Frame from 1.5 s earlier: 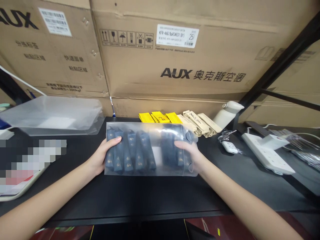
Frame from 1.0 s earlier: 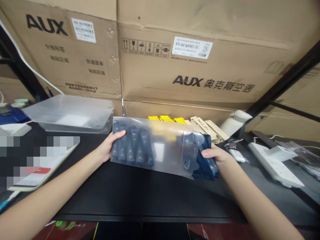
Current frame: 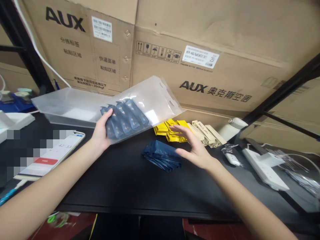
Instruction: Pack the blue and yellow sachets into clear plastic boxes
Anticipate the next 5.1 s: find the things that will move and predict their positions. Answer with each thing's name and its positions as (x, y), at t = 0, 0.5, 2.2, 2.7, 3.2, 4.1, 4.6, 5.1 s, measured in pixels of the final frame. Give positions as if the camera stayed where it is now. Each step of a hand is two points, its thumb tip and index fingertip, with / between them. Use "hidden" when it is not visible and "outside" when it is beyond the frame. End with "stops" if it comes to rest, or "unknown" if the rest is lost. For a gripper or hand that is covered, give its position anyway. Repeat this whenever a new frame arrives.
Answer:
clear plastic box: (142, 111) (138, 106) (142, 111) (143, 113) (144, 113) (148, 136) (161, 151) (163, 153)
bunch of blue sachets: (162, 156) (148, 146) hidden hidden hidden (150, 121) stops
bunch of blue sachets: (133, 117) (128, 112) (134, 117) (135, 118) (136, 118) (145, 138) (151, 152) hidden
bunch of blue sachets: (114, 123) (109, 121) (114, 124) (114, 124) (114, 124) (123, 134) (128, 144) (128, 145)
left hand: (114, 111)/(117, 111) (110, 108)/(114, 107) (114, 111)/(118, 111) (114, 111)/(119, 112) (115, 111)/(119, 113) (131, 123)/(132, 124) (137, 131)/(138, 131) (138, 134)/(138, 132)
right hand: (171, 153)/(171, 127) (150, 160)/(145, 143) unknown

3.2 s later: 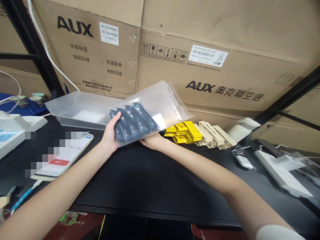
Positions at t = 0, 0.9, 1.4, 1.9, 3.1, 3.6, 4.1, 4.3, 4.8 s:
clear plastic box: (151, 114) (155, 137) (170, 153) (171, 155) (139, 94) (129, 82) (138, 89) (138, 93) (132, 87)
bunch of blue sachets: (142, 119) (152, 140) (159, 154) hidden (170, 154) (163, 155) (144, 146) (138, 141) (142, 128)
bunch of blue sachets: (122, 126) (131, 136) (136, 146) (136, 146) (111, 118) (107, 116) (111, 119) (113, 120) (109, 118)
left hand: (122, 113)/(126, 114) (139, 125)/(139, 125) (145, 132)/(145, 132) (146, 135)/(146, 134) (103, 104)/(109, 103) (93, 101)/(103, 100) (101, 105)/(109, 103) (102, 105)/(110, 104) (97, 102)/(105, 101)
right hand: (135, 143)/(132, 140) (184, 140)/(180, 137) unknown

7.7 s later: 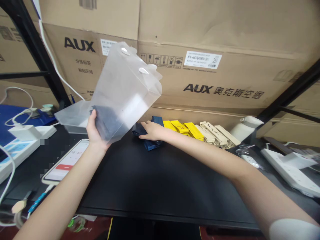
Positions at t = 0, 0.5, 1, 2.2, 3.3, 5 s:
clear plastic box: (127, 92) (132, 94) (133, 96) (140, 100) (146, 109) (171, 158)
bunch of blue sachets: (146, 135) (146, 133) (147, 130) (148, 125) stops
bunch of blue sachets: (107, 123) (111, 124) (111, 124) (116, 126) (120, 128) (142, 152)
left hand: (95, 109)/(103, 107) (100, 110)/(108, 107) (100, 110)/(108, 108) (106, 112)/(114, 111) (112, 114)/(118, 114) (149, 142)/(149, 133)
right hand: (140, 136)/(141, 126) (150, 150)/(143, 141) (143, 140)/(141, 133) (158, 156)/(161, 155) (164, 147)/(162, 141) (138, 161)/(144, 129)

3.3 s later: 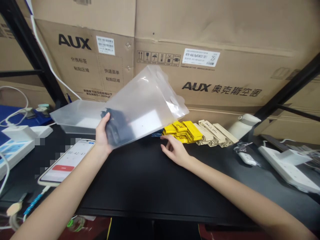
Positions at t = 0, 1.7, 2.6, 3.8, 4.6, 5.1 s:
clear plastic box: (144, 108) (170, 157) (149, 123) (131, 91) (118, 85) (136, 102)
bunch of blue sachets: (118, 127) (141, 151) (214, 126) (143, 162) (131, 130) (132, 128)
left hand: (110, 113)/(115, 113) (147, 141)/(148, 132) (121, 116)/(127, 118) (94, 105)/(105, 103) (84, 105)/(99, 101) (101, 110)/(114, 109)
right hand: (163, 146)/(161, 140) (136, 160)/(142, 128) (217, 118)/(197, 120) (147, 180)/(138, 157) (125, 142)/(125, 128) unknown

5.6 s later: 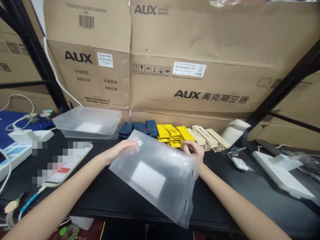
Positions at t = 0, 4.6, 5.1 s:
clear plastic box: (154, 177) (158, 166) (158, 166)
left hand: (135, 141)/(139, 147) outside (128, 133)/(130, 129)

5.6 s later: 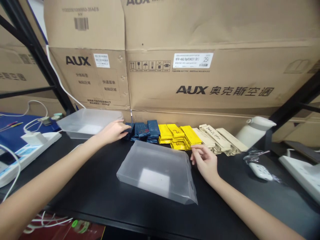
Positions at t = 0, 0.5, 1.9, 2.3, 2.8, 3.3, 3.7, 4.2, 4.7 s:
clear plastic box: (157, 171) (157, 171) (154, 169) (157, 167) (157, 167) (160, 167) (170, 180) (179, 195) (178, 194)
single blue sachet: (128, 126) (126, 111) (210, 179) (211, 172) (191, 164) (177, 164) (162, 178) (159, 182) (145, 185)
left hand: (127, 131)/(131, 130) (123, 112)/(126, 113) (141, 151)/(139, 142) (141, 151)/(138, 143) (142, 152)/(139, 145) (143, 151)/(139, 144) (148, 159)/(145, 151) (153, 164)/(152, 156) (153, 160)/(150, 156)
right hand: (192, 148)/(191, 148) (194, 150)/(193, 150) (206, 170)/(201, 170) (218, 166)/(203, 164) (204, 174)/(188, 153) (193, 168)/(182, 158) (178, 191)/(175, 183) (171, 197)/(175, 195) (162, 204)/(147, 183)

